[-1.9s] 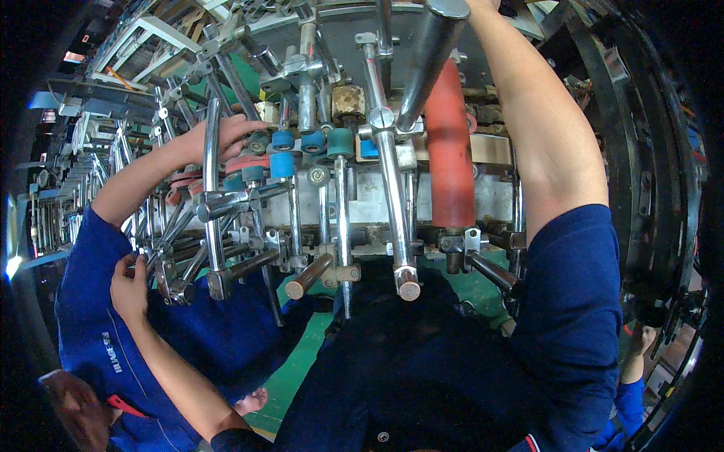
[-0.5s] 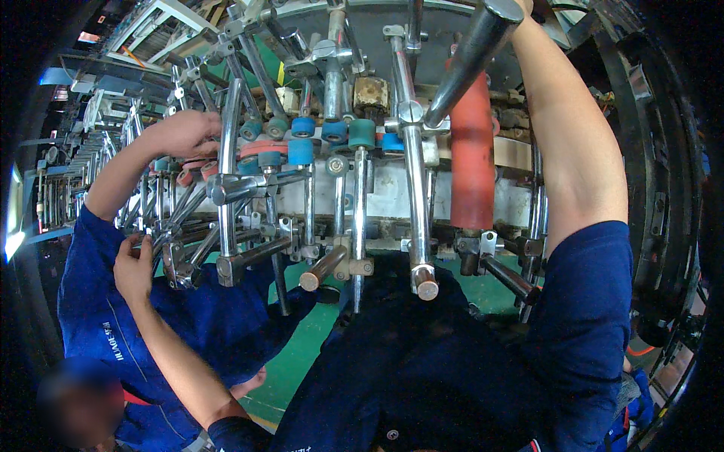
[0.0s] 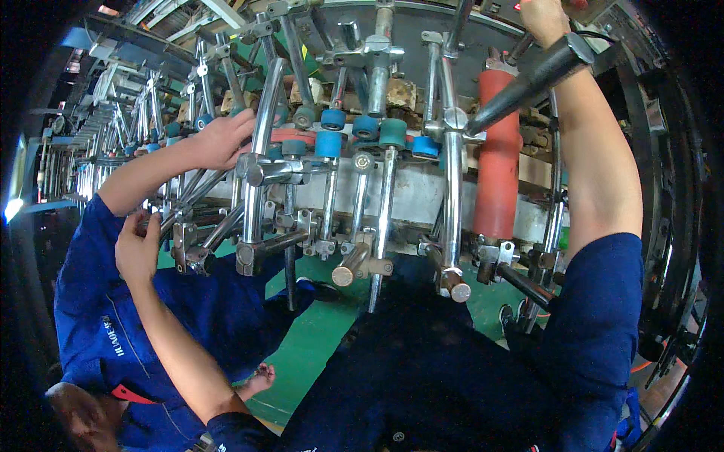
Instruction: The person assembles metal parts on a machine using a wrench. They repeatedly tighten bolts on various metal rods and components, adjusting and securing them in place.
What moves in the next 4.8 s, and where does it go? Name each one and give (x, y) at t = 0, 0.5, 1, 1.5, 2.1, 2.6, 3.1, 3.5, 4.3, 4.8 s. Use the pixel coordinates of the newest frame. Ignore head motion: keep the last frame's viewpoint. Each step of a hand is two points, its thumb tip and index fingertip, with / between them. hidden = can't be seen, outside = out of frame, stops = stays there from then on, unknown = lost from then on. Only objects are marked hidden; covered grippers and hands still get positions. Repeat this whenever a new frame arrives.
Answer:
left hand: (151, 221)/(142, 220) (146, 231)/(134, 229) (149, 223)/(138, 221) (149, 227)/(136, 224) (146, 233)/(136, 228) (144, 231)/(134, 227) (143, 231)/(133, 226) (143, 229)/(132, 226) (119, 234)/(114, 225) (461, 280)/(417, 209)
right hand: outside outside/(516, 2) outside outside outside outside outside outside outside outside

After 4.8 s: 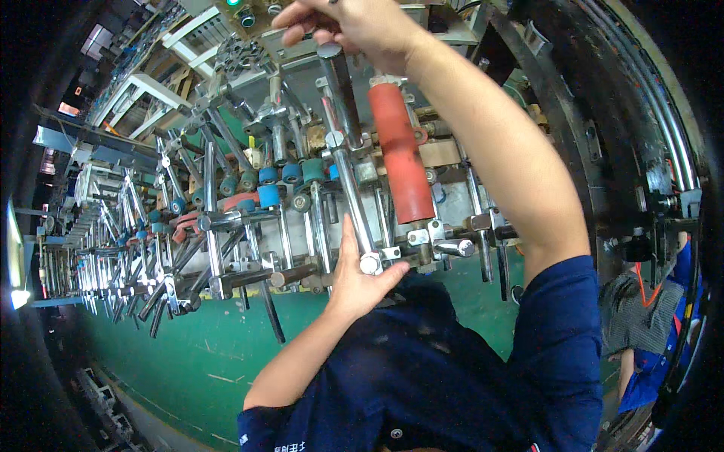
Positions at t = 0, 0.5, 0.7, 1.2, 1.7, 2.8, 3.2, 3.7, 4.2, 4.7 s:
black L-shaped hex key: (334, 2) (327, 57) (332, 58) (348, 54) (363, 57) (402, 297) (412, 315) (458, 320) (459, 313) (415, 308)
left hand: (399, 265)/(343, 215) (385, 259)/(348, 208) (386, 261)/(350, 208) (389, 260)/(350, 207) (392, 277)/(358, 223) (384, 307)/(374, 265) (367, 217)/(370, 205) (353, 165)/(370, 164) (355, 166)/(371, 165) (362, 208)/(374, 210)
right hand: outside/(286, 25) (289, 54)/(309, 70) (294, 52)/(313, 67) (306, 44)/(325, 66) (343, 50)/(362, 43) (403, 305)/(400, 293) (408, 321)/(410, 310) (449, 326)/(450, 314) (453, 319)/(455, 307) (415, 310)/(409, 298)

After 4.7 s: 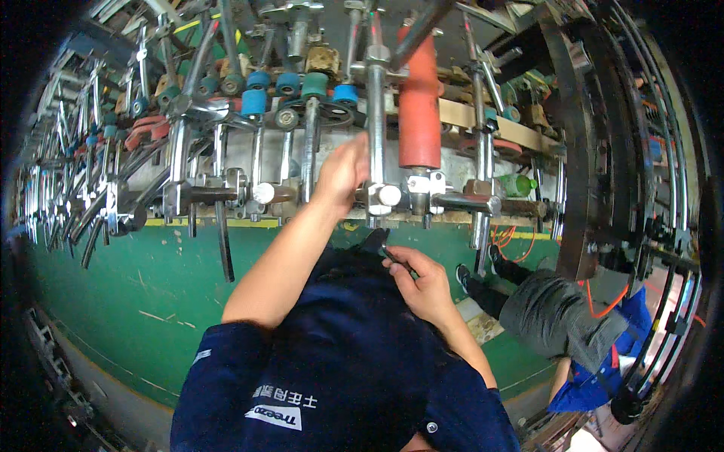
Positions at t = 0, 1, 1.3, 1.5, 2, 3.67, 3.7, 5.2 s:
black L-shaped hex key: (397, 261) (358, 205) (355, 206) (356, 202) (342, 226) (357, 236) (358, 236) hidden
left hand: (355, 141)/(367, 146) (360, 208)/(361, 201) (360, 210)/(357, 202) (356, 206)/(354, 198) (342, 203)/(340, 197) (362, 244)/(355, 223) (362, 245)/(354, 221) (365, 150)/(348, 120)
right hand: (396, 264)/(391, 249) (390, 261)/(391, 254) (389, 263)/(390, 258) (385, 264)/(387, 258) (384, 264)/(385, 258) (410, 264)/(410, 251) (418, 264)/(419, 248) outside

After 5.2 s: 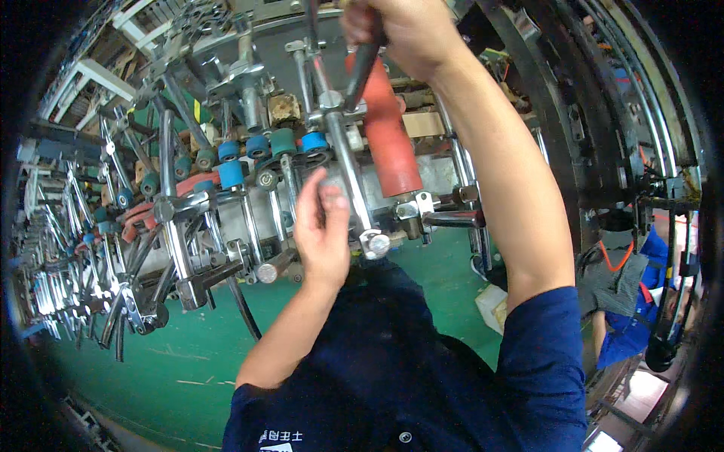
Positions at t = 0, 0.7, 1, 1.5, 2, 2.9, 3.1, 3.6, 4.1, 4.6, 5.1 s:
black L-shaped hex key: hidden (321, 120) (328, 119) (323, 116) (344, 174) (366, 156) (369, 157) (385, 185) (363, 205) (326, 241) (325, 326)
left hand: (347, 199)/(324, 173) (346, 147)/(307, 120) (348, 143)/(312, 119) (345, 139)/(313, 118) (369, 187)/(356, 170) (355, 144)/(363, 150) (352, 144)/(361, 155) (348, 145)/(371, 151) (351, 153)/(361, 158) (330, 257)/(333, 234) (338, 347)/(345, 321)
right hand: outside/(349, 0) outside/(329, 8) outside/(346, 14) outside/(341, 12) outside outside/(384, 17) outside/(385, 17) outside/(380, 24) (374, 11)/(370, 34) (392, 216)/(412, 151) (333, 347)/(325, 330)

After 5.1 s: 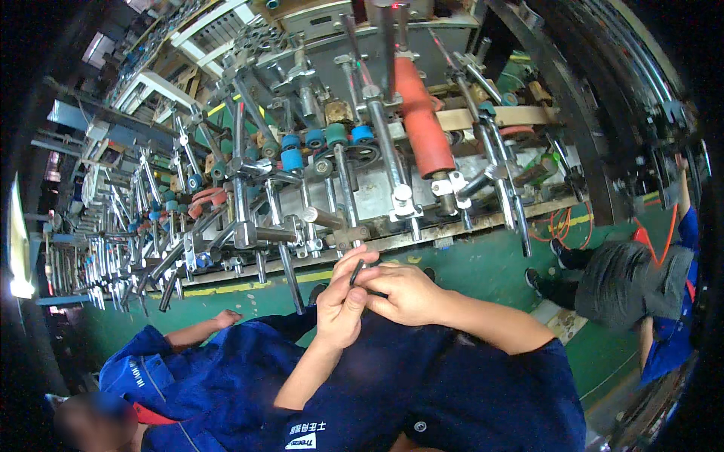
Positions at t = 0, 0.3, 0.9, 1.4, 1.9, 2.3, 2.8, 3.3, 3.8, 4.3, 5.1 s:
black L-shaped hex key: (356, 272) (377, 304) (409, 303) (431, 293) (428, 295) (418, 277) (346, 165) (338, 95) (333, 77) (325, 75) (343, 101)
left hand: (366, 292)/(377, 272) (392, 314)/(393, 298) (416, 319)/(417, 307) (432, 310)/(431, 300) (428, 306)/(425, 292) (344, 276)/(332, 243) (271, 111)/(261, 80) (307, 75)/(296, 74) (291, 69)/(292, 79) (295, 77)/(297, 75) (299, 75)/(302, 74)
right hand: (364, 303)/(360, 287) (397, 309)/(396, 302) (424, 312)/(423, 306) (439, 301)/(437, 295) (437, 295)/(435, 289) (434, 289)/(426, 278) (360, 187)/(353, 170) (346, 109)/(344, 109) (337, 94)/(333, 93) (332, 83)/(330, 80) (344, 116)/(347, 111)

